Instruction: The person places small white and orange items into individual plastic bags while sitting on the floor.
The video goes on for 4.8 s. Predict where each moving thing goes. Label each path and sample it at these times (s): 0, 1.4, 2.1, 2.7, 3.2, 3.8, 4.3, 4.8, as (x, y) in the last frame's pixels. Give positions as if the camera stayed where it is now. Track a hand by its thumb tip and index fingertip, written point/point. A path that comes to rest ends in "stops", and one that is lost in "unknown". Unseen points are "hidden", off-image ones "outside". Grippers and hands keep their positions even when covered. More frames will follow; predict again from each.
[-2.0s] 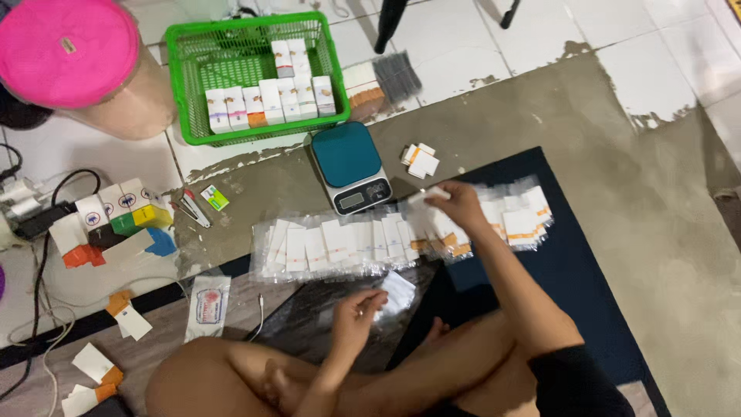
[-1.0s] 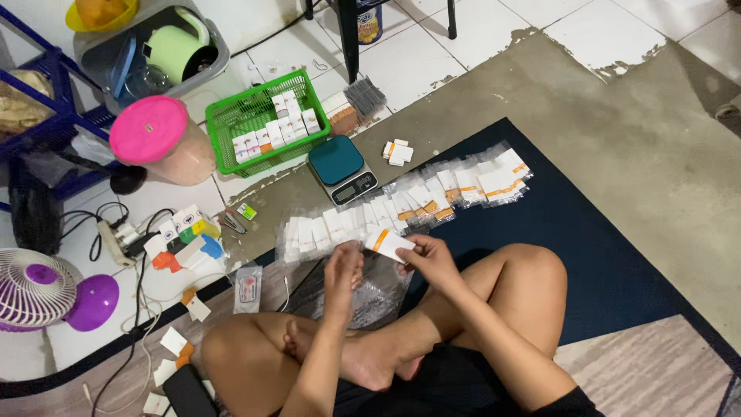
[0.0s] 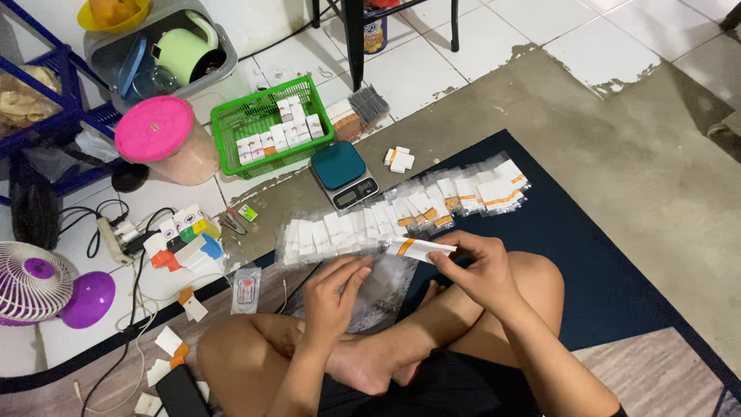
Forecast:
flat white box with orange stripe: (421, 250) (398, 268) (385, 295) (402, 285) (404, 264) (423, 273) (504, 213) (485, 195)
small clear plastic bag: (383, 256) (392, 271) (385, 294) (402, 285) (407, 261) (424, 265) (503, 207) (484, 192)
left hand: (365, 266)/(372, 258) (383, 280)/(378, 275) (398, 274)/(391, 267) (386, 279)/(384, 273) (384, 258)/(385, 254) (407, 277)/(405, 273) (419, 260)/(423, 256) (378, 283)/(359, 269)
right hand: (430, 254)/(430, 248) (416, 258)/(417, 250) (404, 282)/(401, 275) (413, 282)/(402, 264) (435, 268)/(433, 247) (446, 256)/(448, 242) (506, 213)/(511, 205) (489, 198)/(496, 187)

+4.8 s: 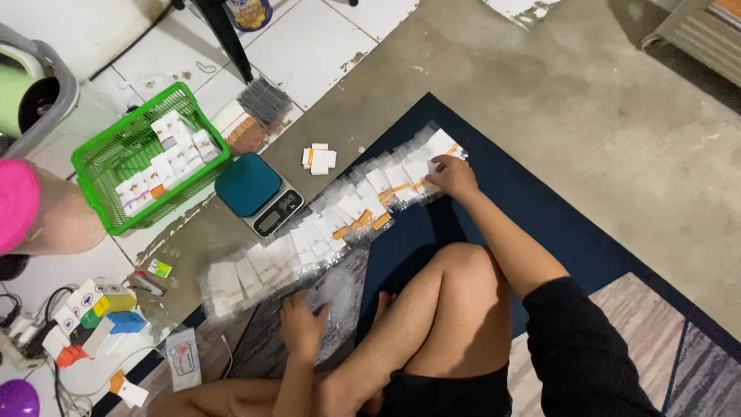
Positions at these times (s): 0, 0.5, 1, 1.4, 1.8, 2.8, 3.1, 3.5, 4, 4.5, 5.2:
flat white box with orange stripe: hidden hidden hidden hidden hidden (313, 164) (315, 159) (314, 155) (263, 293) (244, 374) (262, 392)
small clear plastic bag: hidden (331, 298) (317, 309) (300, 322) (285, 341) (293, 309) (282, 299) (262, 303) (225, 331) (217, 394) (266, 386)
left hand: (329, 304)/(305, 293) (317, 306)/(318, 305) (296, 321)/(302, 317) (283, 337)/(286, 330) (276, 352)/(275, 342) (266, 314)/(271, 312) (266, 308)/(271, 303) (255, 307)/(258, 300) (211, 342)/(208, 334) (203, 403)/(200, 398) (257, 398)/(248, 385)
right hand: (426, 177)/(432, 161) (410, 180)/(411, 164) (317, 299)/(317, 272) (297, 308)/(300, 304) (274, 330)/(278, 327) (330, 172)/(328, 165) (322, 164)/(319, 149) (318, 163)/(320, 154) (269, 298)/(267, 284) (257, 368)/(255, 359) (280, 377)/(276, 371)

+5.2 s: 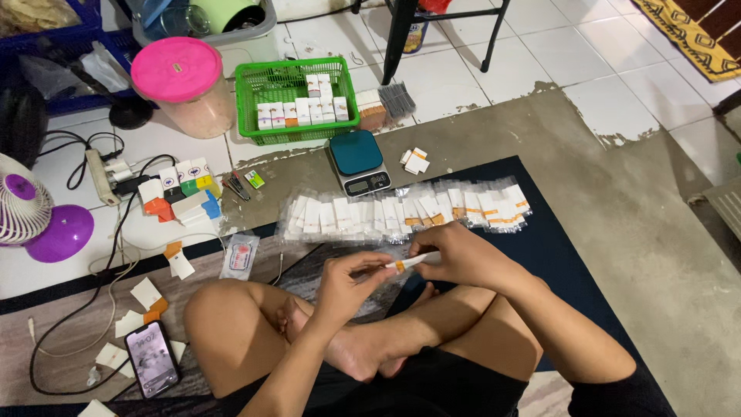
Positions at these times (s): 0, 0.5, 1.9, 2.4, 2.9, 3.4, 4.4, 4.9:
flat white box with orange stripe: (412, 262) (396, 257) (526, 225) (500, 211) (507, 200) hidden hidden hidden
small clear plastic bag: (404, 265) (396, 256) (524, 223) (498, 209) (504, 198) hidden hidden hidden
black smartphone: (152, 359) (152, 359) (152, 359) (152, 359) (152, 359) hidden hidden (258, 159)
left hand: (396, 270)/(393, 258) (387, 245)/(386, 238) (450, 253)/(450, 244) (358, 256)/(354, 251) (391, 276)/(375, 253) (180, 236)/(162, 238) (140, 260)/(79, 256) (290, 180)/(228, 152)
right hand: (417, 264)/(414, 259) (413, 243)/(413, 234) (527, 229)/(533, 222) (506, 219)/(508, 212) (489, 212)/(489, 199) (463, 224)/(464, 218) (464, 227)/(465, 222) (465, 231)/(467, 227)

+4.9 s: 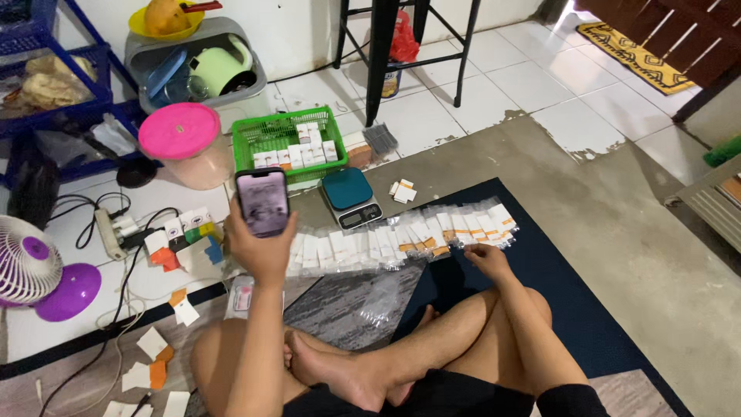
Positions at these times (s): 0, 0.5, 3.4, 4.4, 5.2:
black smartphone: (263, 203) (293, 203) hidden outside outside
flat white box with orange stripe: (403, 191) (403, 191) (394, 155) (356, 272) (371, 267)
left hand: (293, 218)/(237, 197) (325, 212)/(263, 197) unknown
right hand: (462, 254)/(464, 250) (460, 252)/(462, 248) (410, 194)/(412, 189) (362, 288)/(359, 283) (369, 280)/(368, 276)

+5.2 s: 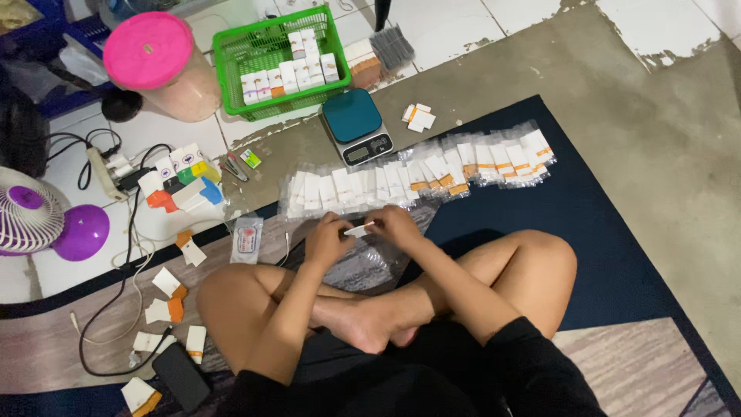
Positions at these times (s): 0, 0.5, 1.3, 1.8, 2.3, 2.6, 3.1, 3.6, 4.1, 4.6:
flat white box with orange stripe: (359, 231) (372, 198) (404, 180) (399, 191) (364, 243) (363, 250) (366, 231) (393, 188) (391, 195) (385, 212)
small clear plastic bag: hidden hidden (383, 238) (368, 243) (361, 227) (358, 226) (361, 220) (367, 200) (367, 199) (379, 213)
left hand: (352, 234)/(352, 228) (368, 206)/(366, 207) (380, 243)/(365, 231) (356, 239)/(357, 237) (360, 241)/(363, 236) (356, 220)/(359, 223) (352, 206)/(356, 214) (358, 206)/(357, 202) (359, 207)/(352, 200) (372, 219)/(369, 222)
right hand: (368, 229)/(367, 224) (371, 213)/(373, 211) (411, 184)/(414, 177) (407, 195)/(410, 188) (374, 240)/(372, 232) (373, 247)/(372, 240) (378, 230)/(379, 222) (402, 193)/(405, 185) (400, 199)/(402, 192) (399, 213)/(399, 209)

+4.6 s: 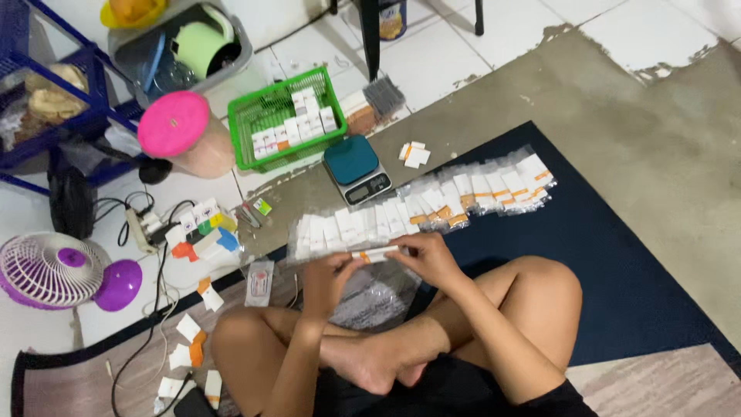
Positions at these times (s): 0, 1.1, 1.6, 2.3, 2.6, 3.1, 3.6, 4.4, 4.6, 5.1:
flat white box with orange stripe: (376, 254) (412, 339) (420, 343) (480, 244) (550, 187) (516, 192) hidden hidden hidden hidden
small clear plastic bag: (370, 255) (412, 337) (421, 340) (481, 238) (551, 180) (515, 189) hidden hidden hidden hidden
flat white box with orange stripe: hidden hidden hidden hidden (414, 156) (414, 156) (414, 156) (414, 156) (405, 175) (346, 270)
left hand: (364, 261)/(362, 264) (419, 299)/(422, 303) (410, 332)/(409, 329) (459, 258)/(453, 246) (479, 310)/(464, 278) (479, 308)/(464, 276) (472, 308)/(460, 277) (472, 287)/(456, 264) (466, 304)/(456, 273) (347, 273)/(347, 264)
right hand: (389, 254)/(389, 250) (435, 322)/(428, 321) (439, 335)/(441, 320) (477, 245)/(480, 239) (547, 188)/(554, 180) (524, 197)/(527, 185) (438, 165)/(436, 155) (417, 164)/(419, 157) (412, 181)/(411, 174) (357, 271)/(353, 263)

